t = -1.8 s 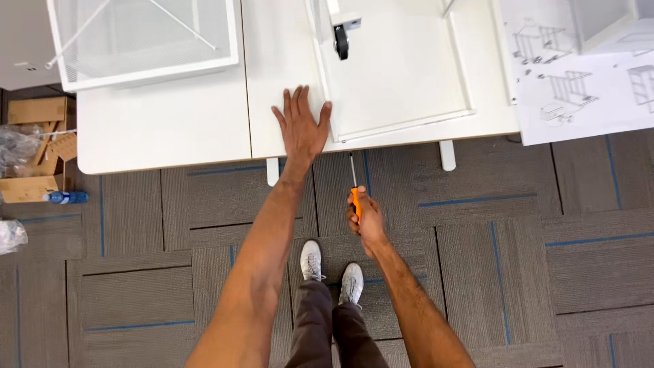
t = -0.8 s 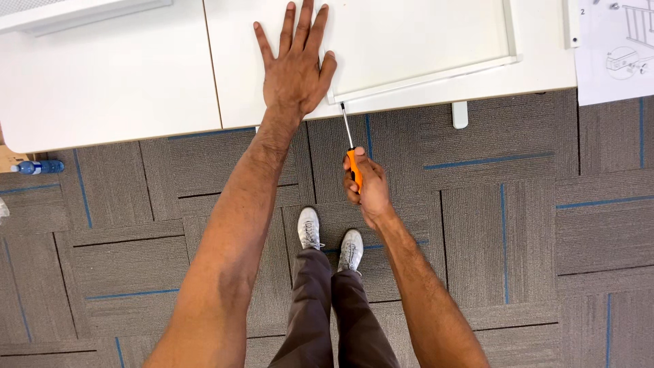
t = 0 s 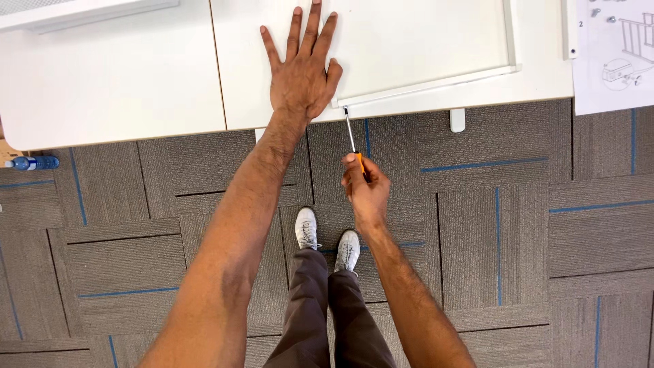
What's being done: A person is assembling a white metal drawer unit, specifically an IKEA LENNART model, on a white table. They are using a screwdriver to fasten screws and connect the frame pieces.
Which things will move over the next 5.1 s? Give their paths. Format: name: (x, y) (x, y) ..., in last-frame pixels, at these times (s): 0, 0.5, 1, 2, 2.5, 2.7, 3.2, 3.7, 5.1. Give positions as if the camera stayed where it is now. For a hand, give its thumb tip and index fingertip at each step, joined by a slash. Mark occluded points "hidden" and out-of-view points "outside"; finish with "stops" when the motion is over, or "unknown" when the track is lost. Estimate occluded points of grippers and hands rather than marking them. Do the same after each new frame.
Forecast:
orange-handled screwdriver: (357, 155) (357, 157) (348, 166) (352, 163) (354, 161) (352, 161) (356, 161) (350, 168) (354, 162)
right hand: (350, 157)/(342, 160) (348, 158)/(365, 155) (354, 165)/(338, 174) (356, 162)/(352, 152) (344, 161)/(354, 164) (344, 161)/(346, 159) (347, 162)/(349, 164) (349, 161)/(337, 170) (346, 165)/(356, 157)

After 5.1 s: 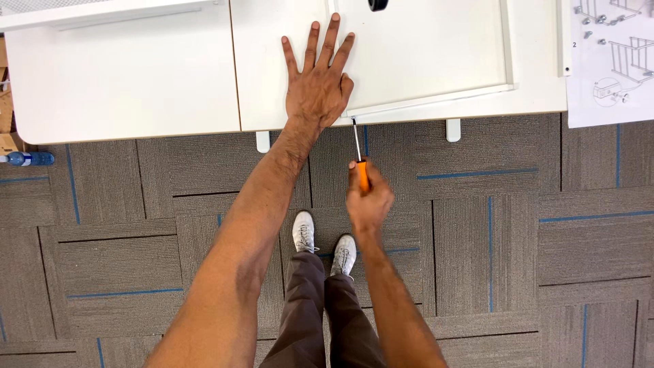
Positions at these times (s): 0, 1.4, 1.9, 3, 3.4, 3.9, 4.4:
right hand: (353, 167)/(362, 159) (352, 162)/(363, 155) (361, 159)/(346, 165) (362, 163)/(350, 168) (354, 160)/(368, 162) (358, 163)/(350, 161) (361, 167)/(367, 156)

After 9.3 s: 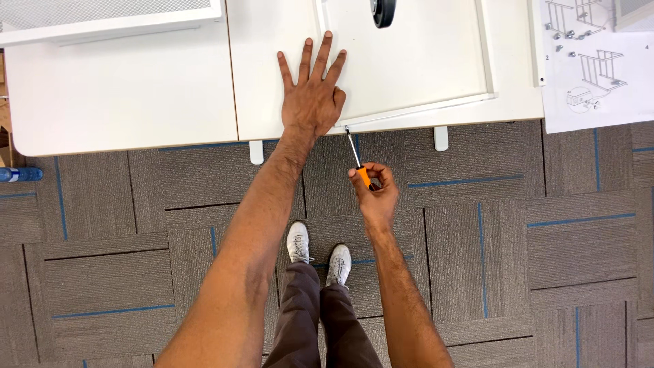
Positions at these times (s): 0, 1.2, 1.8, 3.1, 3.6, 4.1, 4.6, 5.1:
orange-handled screwdriver: (361, 169) (363, 167) (363, 169) (362, 171) (414, 169) (562, 135) (605, 59) (635, 29)
small metal screw: (347, 129) (347, 127) (348, 128) (346, 131) (412, 118) (590, 69) hidden hidden
left hand: (338, 89)/(343, 50) (339, 88)/(343, 50) (339, 87)/(343, 50) (337, 89)/(341, 52) (337, 92)/(343, 54) (340, 92)/(342, 65) (342, 87)/(350, 43) (341, 91)/(353, 45)
right hand: (352, 171)/(363, 167) (355, 171)/(370, 171) (355, 173)/(370, 174) (354, 175)/(368, 175) (405, 171)/(417, 175) (551, 132)/(559, 145) (590, 72)/(595, 63) (643, 22)/(615, 46)

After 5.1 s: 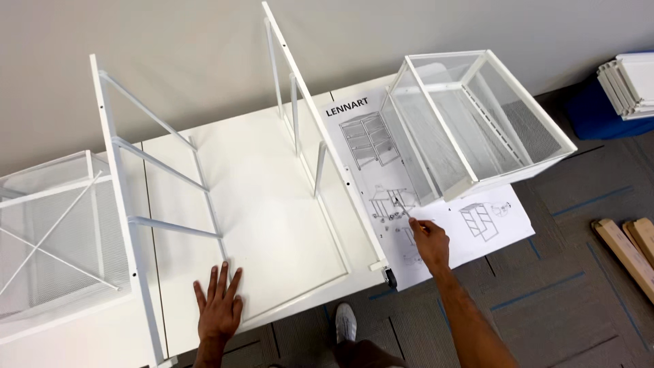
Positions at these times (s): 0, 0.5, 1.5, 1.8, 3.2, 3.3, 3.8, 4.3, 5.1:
orange-handled screwdriver: (414, 220) (406, 228) (375, 185) (381, 184) (384, 197) (385, 197) (393, 196) (384, 195) (387, 193)
white side frame with caster: (163, 199) (163, 199) (162, 220) (157, 225) (144, 235) (145, 235) (129, 237) (110, 254) (176, 220)
white side frame with caster: (317, 153) (317, 153) (312, 149) (318, 153) (325, 145) (324, 146) stops
left hand: (239, 297)/(239, 267) (239, 296)/(240, 266) (156, 287)/(163, 261) (144, 290)/(151, 265) (138, 312)/(150, 286) (136, 311)/(149, 286) (105, 322)/(117, 301) (63, 350)/(50, 323) (107, 298)/(103, 278)
right hand: (412, 219)/(411, 227) (389, 231)/(389, 235) (351, 186)/(353, 195) (355, 186)/(358, 195) (365, 201)/(369, 201) (367, 199)/(367, 199) (377, 199)/(375, 198) (364, 202)/(371, 196) (367, 202)/(375, 195)

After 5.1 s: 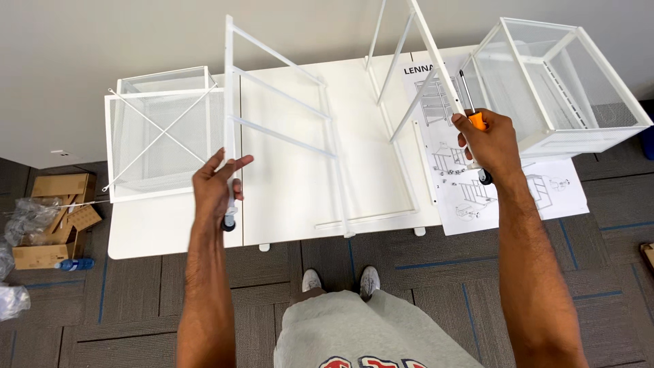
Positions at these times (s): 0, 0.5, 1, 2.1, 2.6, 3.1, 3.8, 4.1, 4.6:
orange-handled screwdriver: (474, 113) (486, 113) (487, 118) (495, 131) (498, 119) (550, 118) (422, 167) (416, 176) (413, 179)
white side frame with caster: (283, 121) (305, 123) (316, 134) stops
white side frame with caster: (415, 87) (423, 86) (426, 90) (433, 94) (446, 96) (439, 78) (346, 125) (345, 133) (347, 133)
left hand: (232, 163)/(224, 153) (258, 171)/(251, 158) (271, 186)/(264, 179) (279, 183)/(266, 173) (370, 200)/(371, 189) (391, 171)/(388, 174) (298, 196)/(296, 194) (299, 198)/(297, 198) (303, 198)/(295, 195)
right hand: (456, 118)/(460, 118) (468, 117)/(472, 116) (470, 121)/(473, 121) (475, 136)/(478, 139) (481, 130)/(482, 125) (521, 124)/(516, 120) (413, 175)/(420, 181) (409, 183)/(415, 189) (405, 184)/(414, 186)

